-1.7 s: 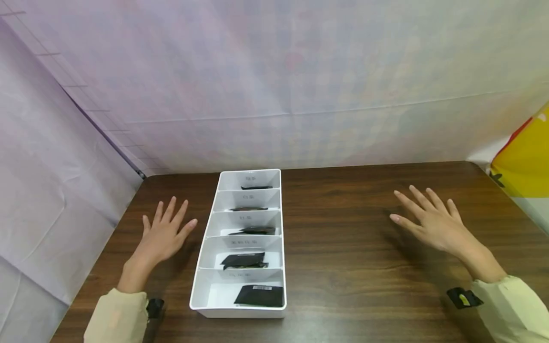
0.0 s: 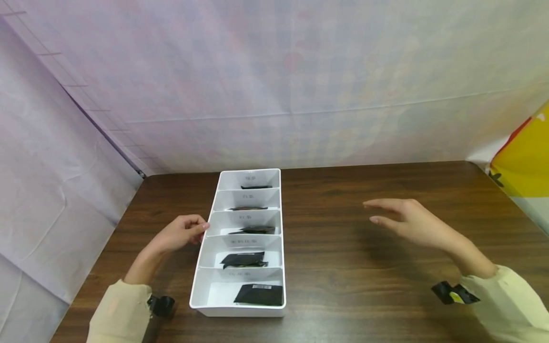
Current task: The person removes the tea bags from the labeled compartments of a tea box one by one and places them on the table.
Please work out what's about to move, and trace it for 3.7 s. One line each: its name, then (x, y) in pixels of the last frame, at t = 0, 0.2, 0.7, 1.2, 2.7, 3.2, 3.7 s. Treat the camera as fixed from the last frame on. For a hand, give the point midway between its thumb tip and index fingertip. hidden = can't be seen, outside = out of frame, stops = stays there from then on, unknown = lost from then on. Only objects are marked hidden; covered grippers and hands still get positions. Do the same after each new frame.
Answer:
dark tea bag with green label: (259, 294) (259, 294) (259, 294) (259, 294) (257, 300) (259, 272) (294, 217)
right hand: (372, 210) (356, 215) (305, 251) (277, 297) (281, 290) (287, 252) (321, 197)

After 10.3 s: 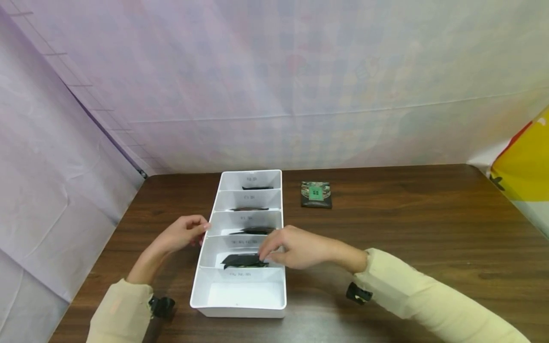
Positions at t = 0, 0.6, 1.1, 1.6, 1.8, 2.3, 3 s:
white-flowered tea bag with green label: (244, 259) (243, 259) (244, 258) (248, 254) (250, 252) (253, 235) (276, 206)
right hand: (272, 256) (270, 262) (270, 259) (273, 250) (274, 246) (280, 230) (304, 203)

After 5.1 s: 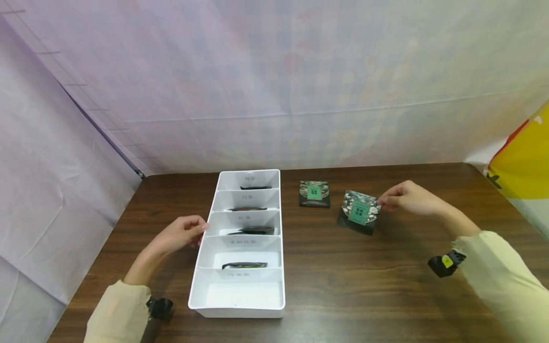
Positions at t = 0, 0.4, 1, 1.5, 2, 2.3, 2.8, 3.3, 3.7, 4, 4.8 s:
white-flowered tea bag with green label: (359, 212) (357, 211) (354, 217) (352, 216) (351, 213) (349, 207) (348, 197) (347, 194) stops
right hand: (385, 200) (381, 197) (377, 203) (363, 219) (362, 218) (362, 212) (359, 202) (359, 198) (358, 197) (358, 196) (347, 192)

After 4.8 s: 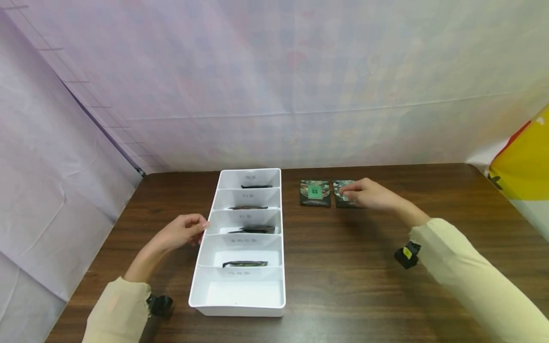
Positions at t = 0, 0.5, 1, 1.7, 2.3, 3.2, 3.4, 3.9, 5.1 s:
yellow-green patterned tea bag: (245, 264) (245, 264) (245, 264) (245, 264) (244, 262) (248, 264) (248, 265) (253, 263) (294, 210)
right hand: (348, 191) (328, 198) (306, 212) (280, 250) (274, 262) (277, 266) (278, 266) (279, 258) (324, 202)

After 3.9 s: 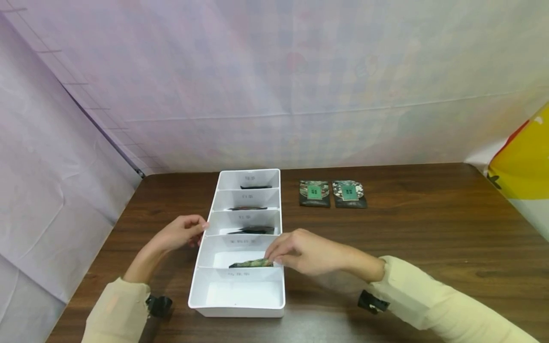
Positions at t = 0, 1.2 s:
yellow-green patterned tea bag: (252, 264) (293, 210)
right hand: (278, 258) (323, 202)

